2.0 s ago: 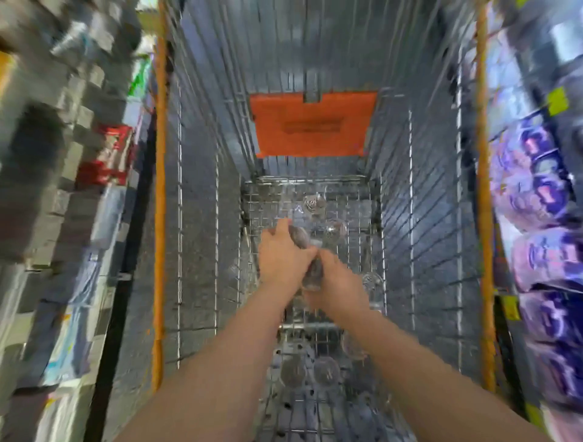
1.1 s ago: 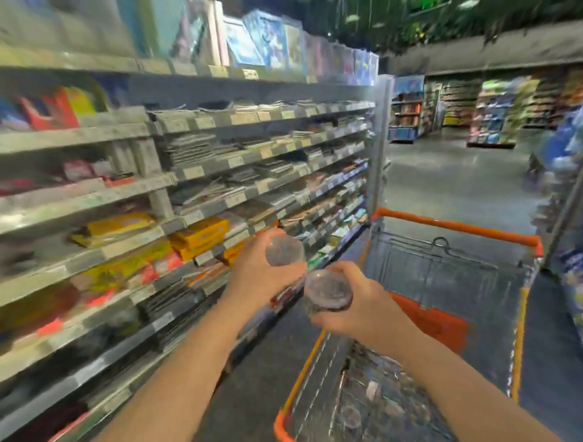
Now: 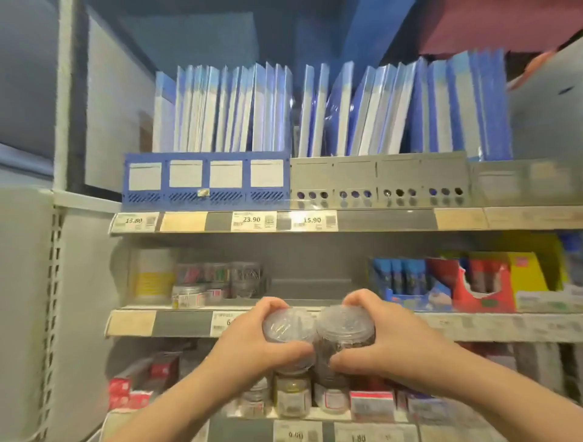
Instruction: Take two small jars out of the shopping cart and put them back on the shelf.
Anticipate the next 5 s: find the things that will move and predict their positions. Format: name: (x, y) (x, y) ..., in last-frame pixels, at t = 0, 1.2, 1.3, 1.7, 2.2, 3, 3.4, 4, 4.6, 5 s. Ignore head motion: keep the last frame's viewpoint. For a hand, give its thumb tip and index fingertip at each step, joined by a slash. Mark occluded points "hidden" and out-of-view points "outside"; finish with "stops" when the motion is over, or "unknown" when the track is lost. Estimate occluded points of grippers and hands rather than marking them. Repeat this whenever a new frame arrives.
clear jar of metal clips: (344, 337) (282, 284) stops
clear jar of metal clips: (290, 337) (252, 259) (254, 258) (259, 257) (263, 261) (276, 252) (275, 264) stops
left hand: (311, 354)/(298, 314) (255, 270)/(246, 256) (260, 270)/(247, 257) (261, 272)/(251, 260) (268, 273)/(258, 262) (248, 264)/(248, 266) (243, 272)/(255, 265) (247, 271)/(257, 261) stops
right hand: (323, 360)/(333, 307) (279, 290)/(289, 283) (279, 290)/(287, 273) (275, 290)/(282, 271) (274, 278)/(264, 257) (272, 264)/(276, 249) (271, 272)/(280, 262) (270, 277)/(278, 257) stops

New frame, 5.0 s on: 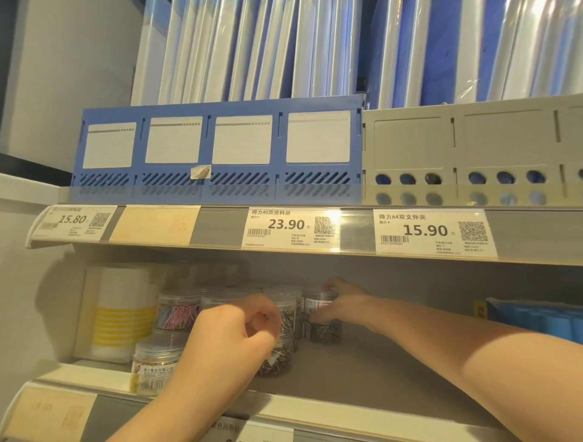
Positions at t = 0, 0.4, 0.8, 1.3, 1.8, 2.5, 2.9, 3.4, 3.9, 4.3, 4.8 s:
left hand: (273, 322)/(293, 303) (272, 322)/(290, 307) (274, 320)/(291, 304) (270, 323)/(291, 309) (315, 328)/(327, 350) unknown
right hand: (307, 317)/(321, 281) (312, 318)/(321, 281) (313, 321)/(322, 282) (312, 323)/(325, 279) (357, 316)/(348, 293) unknown

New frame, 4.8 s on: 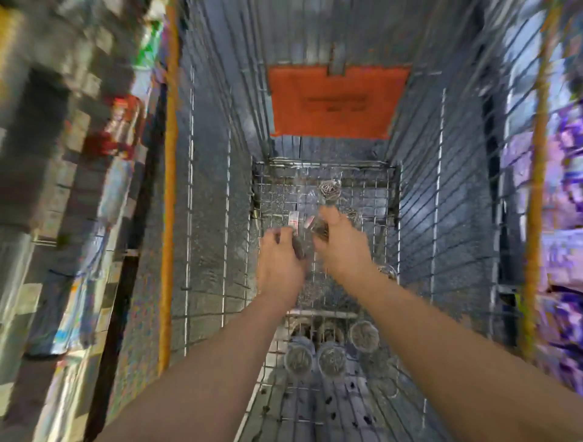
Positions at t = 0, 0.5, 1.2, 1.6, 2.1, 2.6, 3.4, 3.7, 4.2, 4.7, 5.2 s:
clear jar of metal clips: (319, 225) (390, 180) hidden hidden hidden hidden hidden hidden hidden hidden hidden
clear jar of metal clips: (293, 244) (312, 205) hidden hidden hidden hidden hidden hidden hidden hidden hidden
left hand: (311, 255)/(294, 228) (347, 219)/(307, 146) unknown
right hand: (317, 234)/(316, 212) (340, 229)/(396, 132) unknown

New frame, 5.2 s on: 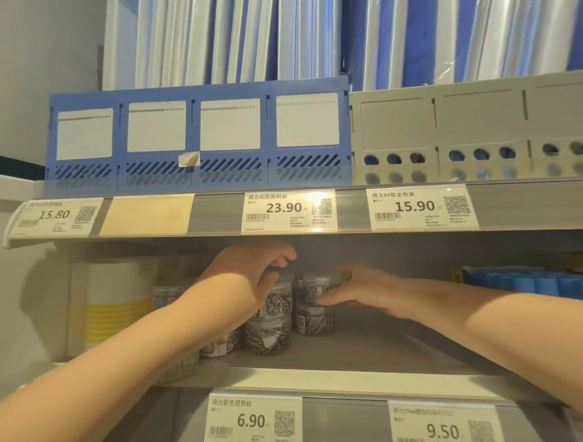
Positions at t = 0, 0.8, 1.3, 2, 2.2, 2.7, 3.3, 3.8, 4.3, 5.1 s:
left hand: (275, 263)/(300, 248) (282, 273)/(297, 256) (292, 269)/(304, 248) (291, 289)/(295, 243) (303, 314)/(304, 263) unknown
right hand: (317, 303)/(316, 280) (309, 309)/(315, 268) (313, 319)/(326, 260) (341, 321)/(340, 263) (360, 336)/(351, 279) unknown

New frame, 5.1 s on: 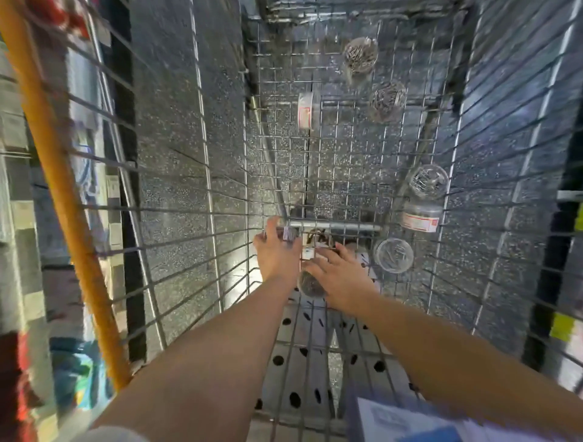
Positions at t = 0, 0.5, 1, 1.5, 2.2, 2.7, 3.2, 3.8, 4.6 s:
clear jar of metal clips: (317, 248) (341, 229) hidden hidden hidden hidden hidden hidden hidden
clear jar of metal clips: (287, 237) (303, 170) hidden hidden hidden hidden hidden hidden hidden
left hand: (299, 237)/(276, 216) (338, 180)/(293, 148) unknown
right hand: (325, 285)/(302, 257) (339, 254)/(338, 191) unknown

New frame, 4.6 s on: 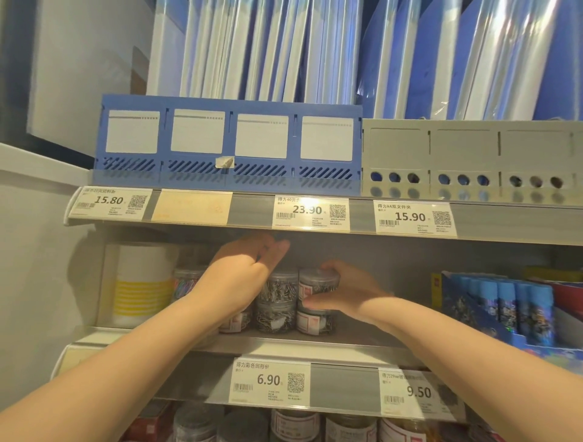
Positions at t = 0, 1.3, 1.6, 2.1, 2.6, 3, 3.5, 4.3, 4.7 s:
left hand: (284, 239)/(277, 251) (288, 309)/(282, 315) (287, 299)/(268, 310) (347, 295)/(319, 330) unknown
right hand: (301, 299)/(316, 261) (303, 307)/(311, 267) (306, 311)/(319, 263) (375, 336)/(381, 273) unknown

